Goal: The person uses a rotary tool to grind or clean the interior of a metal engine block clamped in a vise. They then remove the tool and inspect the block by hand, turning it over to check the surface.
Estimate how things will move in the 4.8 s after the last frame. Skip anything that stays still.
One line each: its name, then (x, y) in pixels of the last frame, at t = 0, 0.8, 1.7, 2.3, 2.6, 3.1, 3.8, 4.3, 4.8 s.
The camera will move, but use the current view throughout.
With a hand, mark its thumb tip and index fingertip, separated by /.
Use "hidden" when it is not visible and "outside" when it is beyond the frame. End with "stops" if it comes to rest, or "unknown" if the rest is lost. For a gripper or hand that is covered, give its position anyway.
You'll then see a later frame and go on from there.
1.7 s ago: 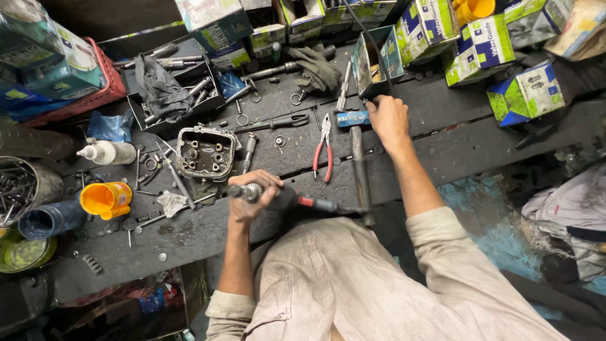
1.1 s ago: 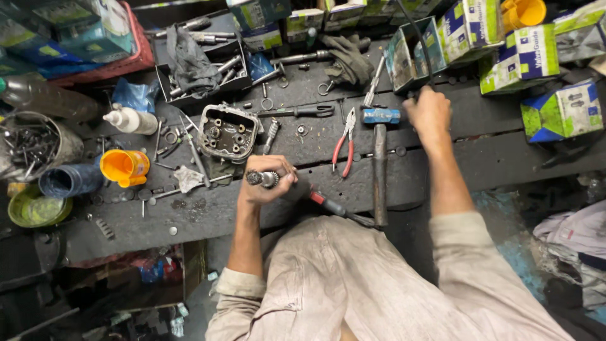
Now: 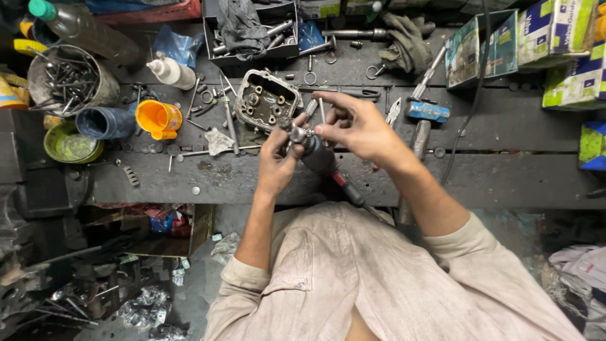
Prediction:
gray electric drill with red switch: (319, 157) (326, 156) (326, 157) (322, 153) (326, 150) (325, 149) (326, 152) (324, 152) (327, 144)
T-shaped metal chuck key: (322, 112) hidden hidden hidden (362, 92) (373, 66) stops
metal cutter bit: (285, 124) (300, 110) (299, 119) (299, 116) (307, 105) (306, 104) (355, 51) (340, 59) (340, 59)
left hand: (306, 146)/(304, 125) (317, 134)/(300, 120) (316, 143)/(296, 121) (297, 135)/(297, 111) (311, 130)/(296, 109) (306, 132)/(299, 110) (324, 135)/(293, 106) (306, 131)/(302, 110) (328, 130)/(321, 116)
right hand: (318, 131)/(313, 96) (301, 74)/(323, 108) (303, 83)/(309, 107) (322, 142)/(324, 134) (371, 88)/(366, 81) (344, 91)/(338, 74) (352, 69)/(357, 56) (352, 105)/(344, 103) (345, 141)/(339, 141)

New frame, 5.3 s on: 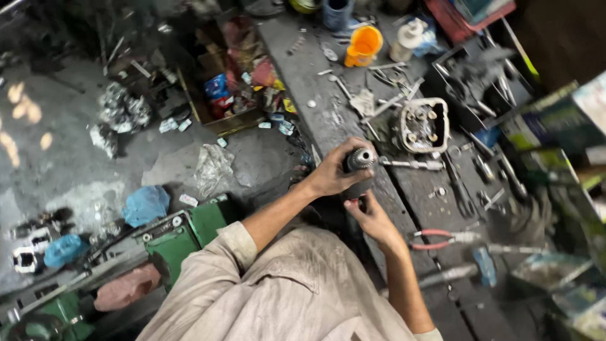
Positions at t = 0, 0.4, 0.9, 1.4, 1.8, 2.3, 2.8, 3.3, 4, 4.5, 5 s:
gray electric drill with red switch: (357, 178) (294, 135) (278, 126) (269, 109) (267, 103) (263, 93) (262, 92) (261, 92) (268, 101) (270, 100) (266, 96)
left hand: (372, 174)/(370, 154) (297, 116)/(290, 100) (281, 99)/(276, 109) (265, 73)/(269, 74) (265, 66)/(268, 72) (263, 56)/(264, 64) (262, 54)/(262, 63) (260, 51)/(263, 57) (243, 40)/(239, 37) (244, 45)/(238, 35) (261, 82)/(264, 69)
right hand: (346, 204)/(350, 189) (296, 162)/(305, 152) (283, 141)/(287, 142) (275, 126)/(285, 125) (271, 120)/(280, 120) (268, 112)/(276, 112) (267, 113)/(276, 108) (268, 111)/(269, 114) (271, 115)/(274, 114) (273, 115)/(277, 115) (276, 116)/(278, 118)

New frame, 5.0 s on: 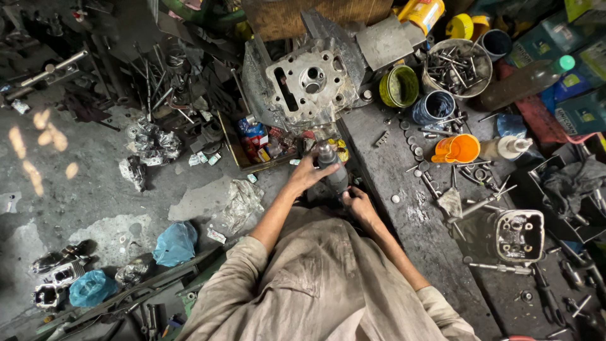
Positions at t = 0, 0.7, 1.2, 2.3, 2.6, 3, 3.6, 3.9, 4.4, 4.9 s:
gray electric drill with red switch: (334, 172) (341, 178) (346, 189) (342, 179) (340, 173) (340, 175) (347, 181) (346, 182) stops
left hand: (339, 167)/(335, 147) (341, 173)/(332, 158) (342, 187)/(335, 161) (341, 173)/(336, 156) (338, 167)/(334, 155) (341, 167)/(334, 156) (345, 173)/(341, 164) stops
right hand: (340, 189)/(339, 188) (348, 196)/(348, 192) (352, 208)/(359, 203) (351, 198)/(354, 193) (349, 195)/(354, 191) (349, 194)/(352, 189) (354, 199)/(356, 194) (353, 201)/(354, 197) stops

